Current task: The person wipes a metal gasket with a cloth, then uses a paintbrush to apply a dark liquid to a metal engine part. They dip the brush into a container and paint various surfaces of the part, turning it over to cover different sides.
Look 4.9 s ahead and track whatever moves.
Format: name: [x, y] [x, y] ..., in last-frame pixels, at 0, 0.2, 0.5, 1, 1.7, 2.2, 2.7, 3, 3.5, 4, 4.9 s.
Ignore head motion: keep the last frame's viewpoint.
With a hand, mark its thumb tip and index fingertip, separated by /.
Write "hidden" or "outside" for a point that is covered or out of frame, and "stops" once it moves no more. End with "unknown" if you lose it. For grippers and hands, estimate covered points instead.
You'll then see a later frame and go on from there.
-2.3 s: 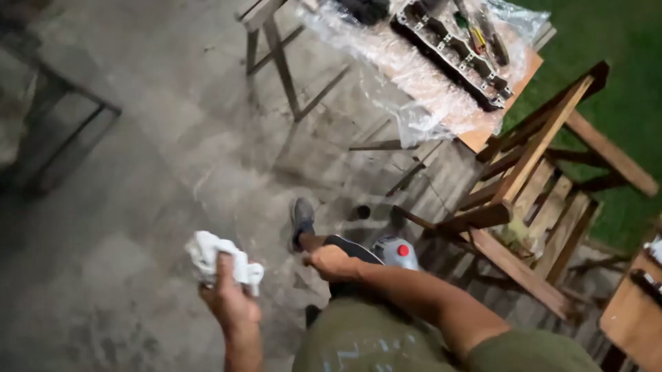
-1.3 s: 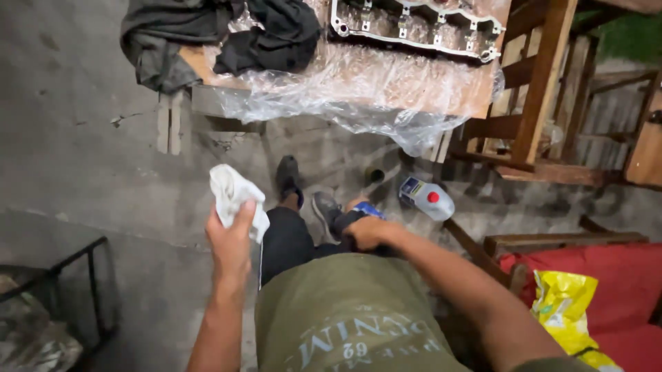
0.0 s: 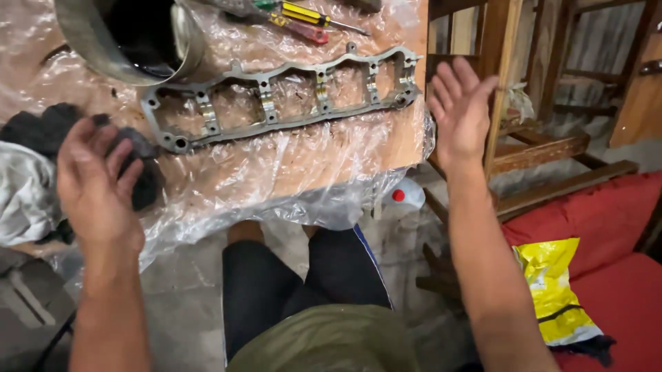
ladder-shaped metal engine part: [281, 98] [281, 98] [280, 98] [284, 95] [295, 91] [291, 143] [290, 142] [290, 141] [290, 141] [290, 141] [274, 141]
black cloth: [52, 132] [52, 132] [52, 132] [52, 132] [52, 132] [52, 132] [52, 132] [70, 129] [63, 131] [39, 168] [39, 168]
left hand: [74, 144]/[86, 126] [96, 127]/[112, 108] [125, 114]/[126, 97] [131, 118]/[135, 105] [124, 122]/[112, 105] [128, 198]/[108, 170] [154, 187]/[124, 160] [146, 192]/[132, 139] [71, 157]/[24, 116] [194, 229]/[185, 216] [189, 195]/[130, 161]
right hand: [497, 80]/[456, 59] [483, 60]/[446, 47] [469, 56]/[436, 43] [453, 56]/[428, 39] [460, 90]/[470, 30] [456, 144]/[456, 80] [412, 131]/[428, 89] [366, 135]/[408, 94] [360, 148]/[394, 111] [292, 215]/[290, 201] [266, 228]/[269, 184]

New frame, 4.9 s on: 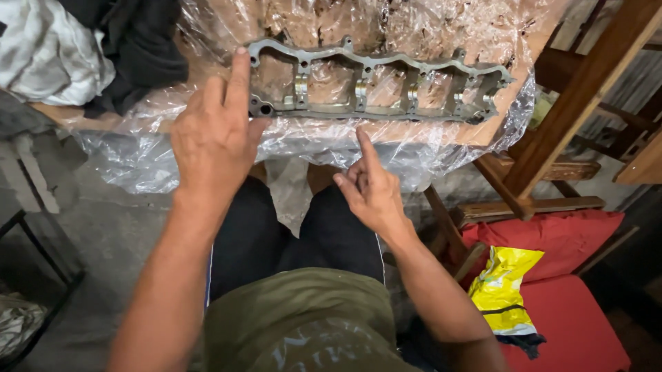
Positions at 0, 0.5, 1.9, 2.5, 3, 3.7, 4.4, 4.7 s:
ladder-shaped metal engine part: [378, 85] [375, 84] [358, 87] [358, 87] [358, 87] [358, 87] [360, 94] [366, 96]
left hand: [271, 118]/[236, 55] [269, 122]/[252, 56] [261, 114]/[252, 51] [263, 124]/[232, 47] [266, 122]/[223, 46] [252, 126]/[228, 68] [260, 119]/[231, 80] [270, 83]/[244, 80]
right hand: [338, 177]/[364, 131] [347, 172]/[380, 125] outside outside outside outside outside outside

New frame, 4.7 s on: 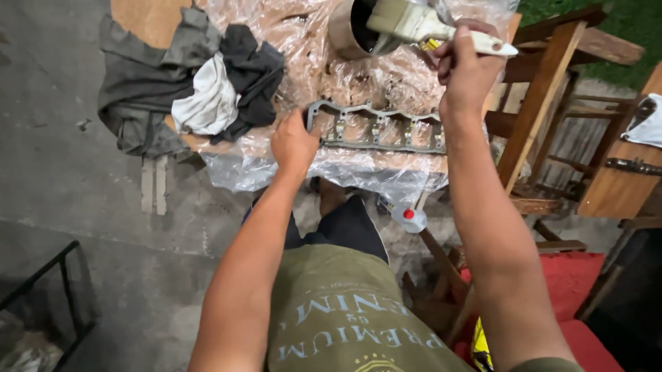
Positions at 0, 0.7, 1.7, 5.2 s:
ladder-shaped metal engine part: [381, 128] [381, 129] [456, 142] hidden
white-handled paintbrush: [434, 30] [409, 26] hidden [463, 138]
left hand: [322, 121]/[304, 121] [328, 115]/[306, 113] [468, 152]/[458, 133] unknown
right hand: [461, 28]/[461, 23] [411, 48]/[427, 32] [454, 162]/[486, 119] [474, 139]/[471, 136]

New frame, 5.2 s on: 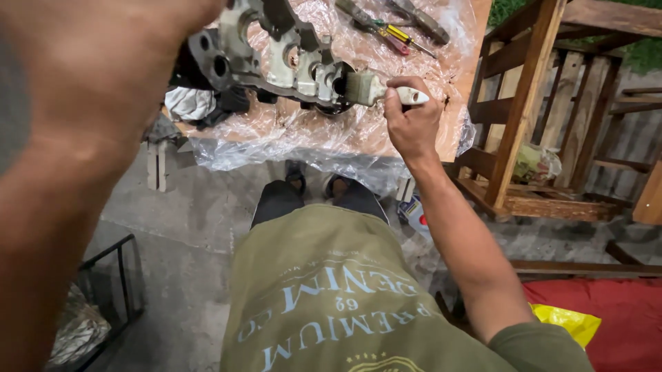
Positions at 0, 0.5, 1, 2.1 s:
right hand: [390, 89]/[387, 87] [380, 91]/[379, 90] [399, 93]/[396, 92] [354, 100]/[362, 105]

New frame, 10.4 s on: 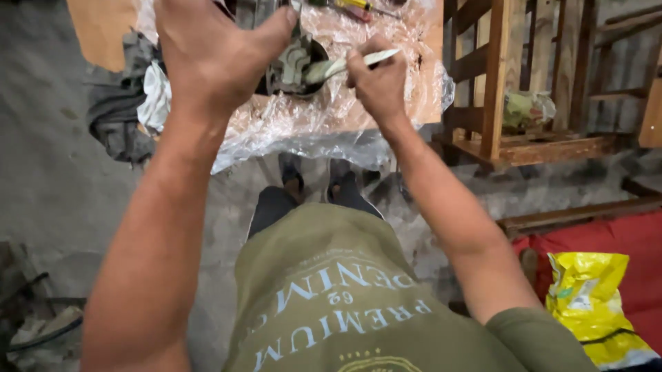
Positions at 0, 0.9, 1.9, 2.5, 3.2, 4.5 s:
ladder-shaped metal engine part: hidden [265, 30] hidden [288, 47] [301, 45] [285, 45]
white-handled paintbrush: [343, 65] [321, 60] [367, 74] [339, 75] [353, 79] [363, 54]
right hand: [352, 56]/[352, 63] [316, 63]/[316, 63] [382, 70]/[380, 71] [346, 75]/[342, 74] [376, 85]/[373, 86] [396, 66]/[392, 60]

